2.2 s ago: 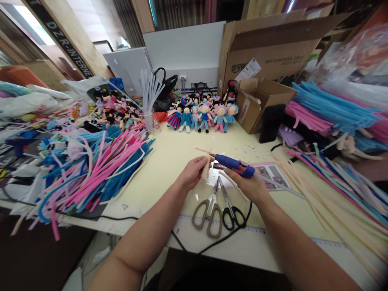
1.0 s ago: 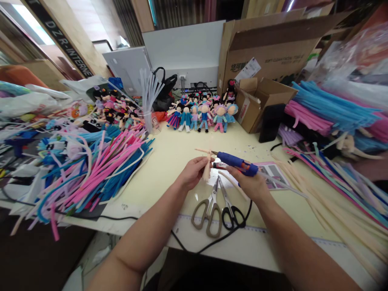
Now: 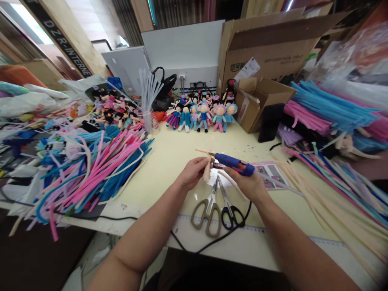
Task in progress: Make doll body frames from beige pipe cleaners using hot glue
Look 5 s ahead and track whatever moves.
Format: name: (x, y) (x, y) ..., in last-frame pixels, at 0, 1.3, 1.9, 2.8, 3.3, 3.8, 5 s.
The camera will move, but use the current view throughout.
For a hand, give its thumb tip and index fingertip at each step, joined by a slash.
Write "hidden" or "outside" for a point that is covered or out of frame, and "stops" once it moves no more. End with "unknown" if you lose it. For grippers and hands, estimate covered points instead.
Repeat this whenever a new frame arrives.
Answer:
blue hot glue gun: (234, 163) (234, 163) (234, 164) (234, 164) (234, 164) (233, 165) (276, 186)
right hand: (223, 167)/(222, 163) (223, 167)/(223, 163) (223, 167)/(222, 163) (223, 168)/(223, 164) (222, 168)/(222, 163) (222, 170)/(224, 166) (273, 196)/(282, 201)

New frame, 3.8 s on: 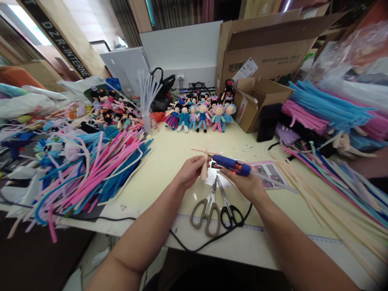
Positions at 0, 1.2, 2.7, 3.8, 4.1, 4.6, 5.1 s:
blue hot glue gun: (231, 164) (275, 184) stops
beige pipe cleaner doll frame: (205, 162) (203, 160) (212, 168) stops
left hand: (207, 158)/(210, 160) (204, 156)/(208, 158) (214, 165)/(215, 166) stops
right hand: (221, 169)/(222, 165) (271, 195)/(281, 199) (223, 165)/(223, 167) (221, 169)/(213, 162) (221, 169)/(212, 162) stops

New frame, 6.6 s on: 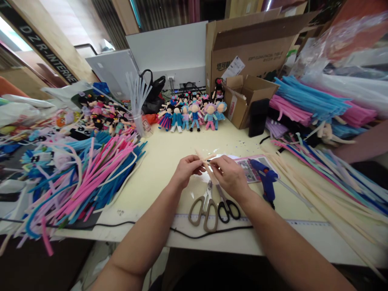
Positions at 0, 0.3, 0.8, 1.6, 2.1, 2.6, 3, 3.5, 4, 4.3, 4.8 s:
left hand: (204, 161)/(203, 163) (204, 161)/(202, 162) (206, 163)/(204, 164) (208, 164)/(208, 165) (207, 163)/(206, 164) (208, 163)/(205, 166) (209, 163)/(207, 164) (209, 166)/(212, 165) (209, 167)/(208, 167) (208, 165)/(204, 165) (205, 165)/(203, 164)

